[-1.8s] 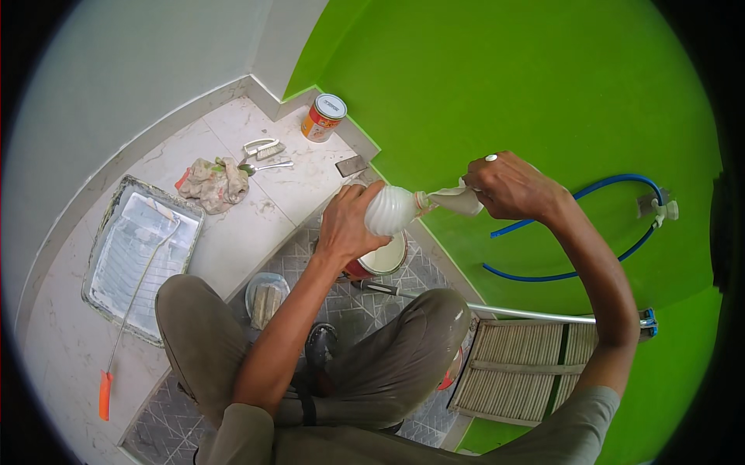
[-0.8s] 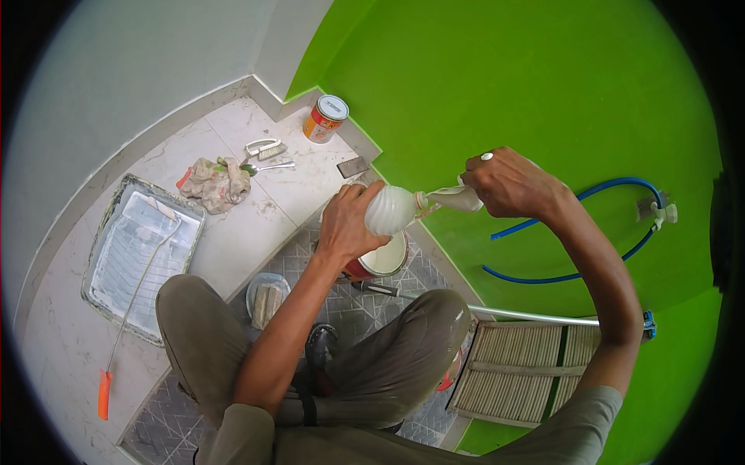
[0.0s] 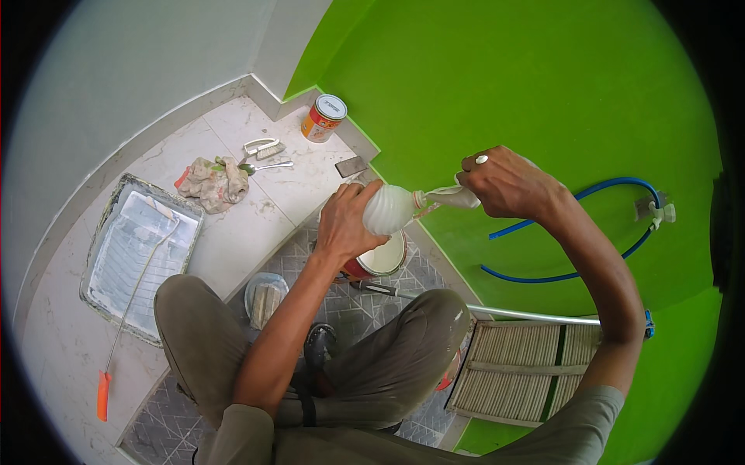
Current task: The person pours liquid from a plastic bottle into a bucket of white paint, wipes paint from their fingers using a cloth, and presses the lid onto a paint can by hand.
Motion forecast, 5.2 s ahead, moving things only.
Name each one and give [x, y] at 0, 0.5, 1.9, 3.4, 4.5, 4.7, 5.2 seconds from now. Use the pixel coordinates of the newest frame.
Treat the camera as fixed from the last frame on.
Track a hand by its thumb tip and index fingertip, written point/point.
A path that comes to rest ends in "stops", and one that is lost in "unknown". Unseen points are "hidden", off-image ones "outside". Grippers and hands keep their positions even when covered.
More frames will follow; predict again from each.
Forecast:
small paint-coated scoop: [455, 196] [452, 195] [447, 196] [450, 192] [441, 197] [438, 198] [432, 210]
right hand: [484, 182]/[479, 183] [481, 184]/[477, 182] [474, 186]/[471, 183] [472, 183]/[476, 178] [462, 191]/[463, 182] [461, 192]/[461, 185] [460, 208]/[454, 203]

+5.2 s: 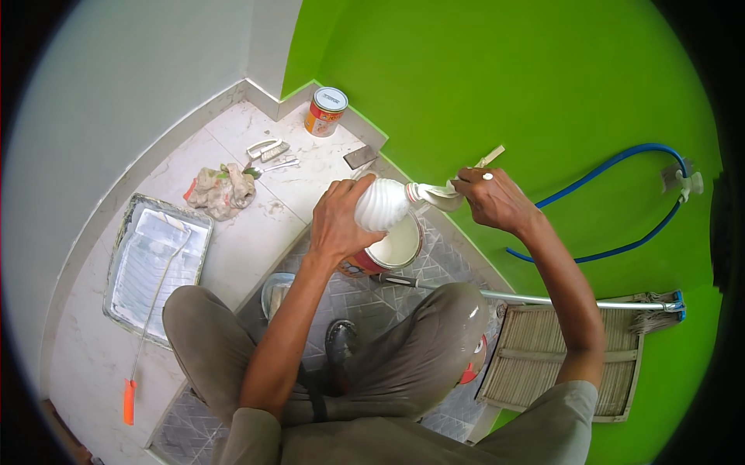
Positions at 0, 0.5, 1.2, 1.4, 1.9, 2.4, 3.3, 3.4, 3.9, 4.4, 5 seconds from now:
ribbed plastic bottle with red label: [380, 203] [378, 208] [354, 224] [355, 228] [336, 213] [329, 211] [327, 255] [327, 260] [325, 272] [325, 272] [323, 265]
small paint-coated scoop: [440, 195] [432, 217] [376, 237] [367, 237] hidden hidden hidden hidden hidden hidden hidden
left hand: [377, 228]/[371, 176] [380, 233]/[370, 179] [364, 254]/[343, 187] [363, 256]/[343, 193] [351, 242]/[319, 180] [344, 235]/[311, 180] [338, 268]/[315, 236] [336, 274]/[314, 241] [307, 277]/[302, 230] [298, 226]/[316, 185] [337, 279]/[320, 245]
right hand: [470, 191]/[463, 186] [458, 214]/[456, 213] [390, 231]/[387, 228] [378, 231]/[377, 230] [366, 236]/[366, 235] [367, 237]/[364, 234] [408, 204]/[400, 214] [406, 205]/[399, 212] [431, 229]/[435, 212] [447, 232]/[426, 220] [502, 202]/[452, 170]

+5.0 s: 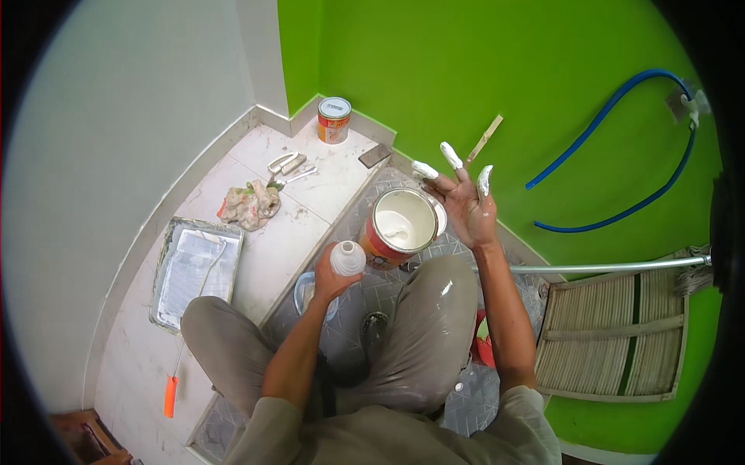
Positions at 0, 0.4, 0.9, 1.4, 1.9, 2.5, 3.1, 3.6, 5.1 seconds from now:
ribbed plastic bottle with red label: [348, 259] [326, 193] [313, 196] [286, 189] [291, 204] [292, 209] [293, 203] [304, 209] [305, 222]
left hand: [363, 272]/[343, 241] [347, 211]/[315, 166] [337, 213]/[307, 172] [311, 198]/[276, 165] [313, 221]/[287, 174] [307, 236]/[260, 179] [315, 216]/[288, 172] [324, 227]/[301, 180] [321, 238]/[307, 189]
right hand: [492, 165]/[441, 146] [409, 158]/[381, 96] [327, 207]/[329, 119] [374, 199]/[381, 111] [363, 162]/[355, 116] [349, 180]/[339, 129] [356, 181]/[356, 118] [387, 134]/[341, 96] [339, 222]/[333, 146]

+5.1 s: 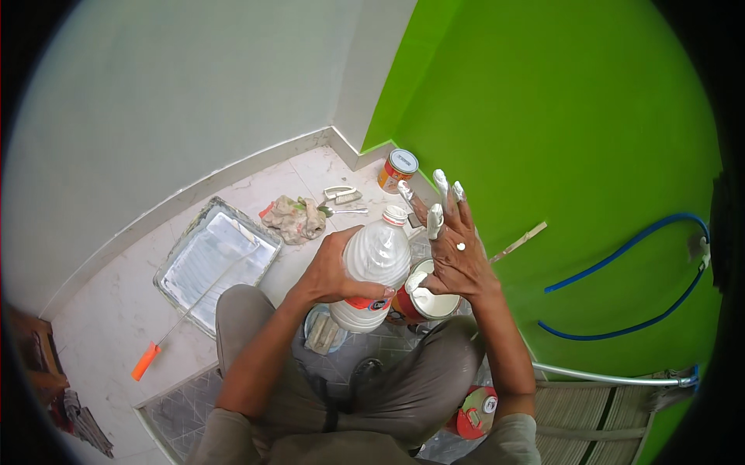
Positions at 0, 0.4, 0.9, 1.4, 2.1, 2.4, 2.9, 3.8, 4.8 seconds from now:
ribbed plastic bottle with red label: [374, 269] [371, 275] [368, 274] [371, 283] [364, 278] [367, 280] [376, 262] [375, 264] [375, 287]
left hand: [385, 288]/[382, 239] [381, 295]/[388, 252] [373, 287]/[386, 245] [373, 300]/[392, 257] [361, 292]/[384, 246] [368, 299]/[388, 254] [386, 293]/[377, 236] [386, 290]/[377, 236] [378, 312]/[392, 262]
right hand: [404, 280]/[421, 212] [407, 273]/[410, 206] [411, 293]/[430, 238] [415, 277]/[425, 215] [429, 285]/[437, 233] [442, 287]/[440, 204] [476, 199]/[451, 171] [492, 269]/[493, 181] [403, 316]/[406, 224]

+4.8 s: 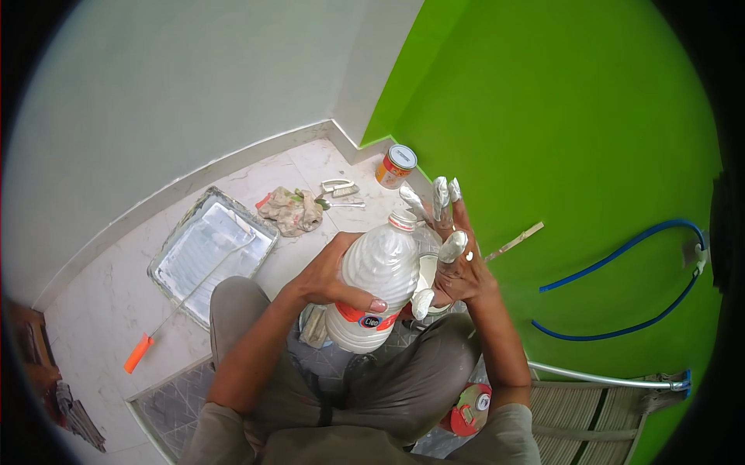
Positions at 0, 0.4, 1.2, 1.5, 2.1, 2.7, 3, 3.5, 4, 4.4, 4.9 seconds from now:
ribbed plastic bottle with red label: [375, 280] [370, 281] [377, 263] [374, 263] [374, 260] [378, 279] [377, 279] [376, 281] [378, 282] [377, 261] [376, 250]
left hand: [378, 305]/[392, 256] [367, 302]/[391, 257] [389, 292]/[381, 238] [385, 290]/[377, 237] [385, 287]/[376, 234] [386, 301]/[397, 257] [384, 301]/[397, 256] [385, 298]/[397, 257] [387, 298]/[398, 257] [389, 293]/[388, 235] [388, 272]/[368, 211]
right hand: [403, 310]/[410, 217] [411, 301]/[410, 238] [500, 185]/[472, 151] [450, 246]/[490, 168] [449, 237]/[473, 175] [445, 213]/[410, 191] [444, 211]/[406, 190] [455, 219]/[415, 202] [466, 225]/[434, 213] [484, 244]/[464, 195] [490, 239]/[448, 234]

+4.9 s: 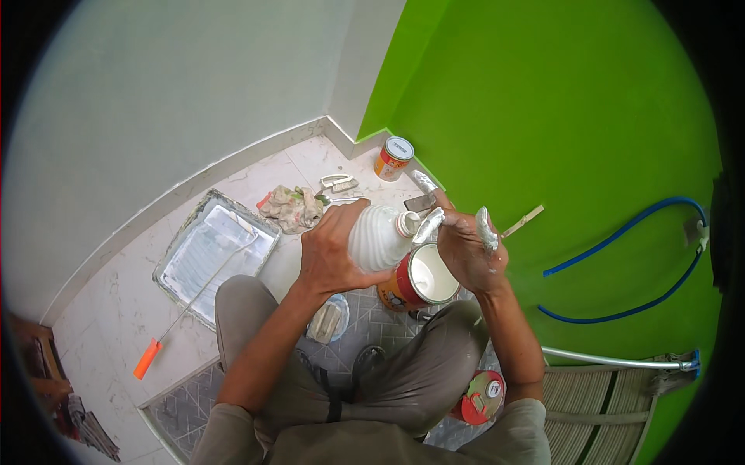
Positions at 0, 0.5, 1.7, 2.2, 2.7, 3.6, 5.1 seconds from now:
left hand: [389, 261]/[366, 201] [388, 262]/[364, 200] [381, 255]/[358, 200] [386, 277]/[376, 216] [386, 272]/[372, 217] [372, 267]/[367, 209] [382, 264]/[363, 207]
right hand: [488, 221]/[445, 218] [477, 207]/[433, 210] [495, 234]/[458, 218] [424, 252]/[410, 188] [443, 262]/[425, 215] [411, 198]/[425, 215] [428, 267]/[429, 211]

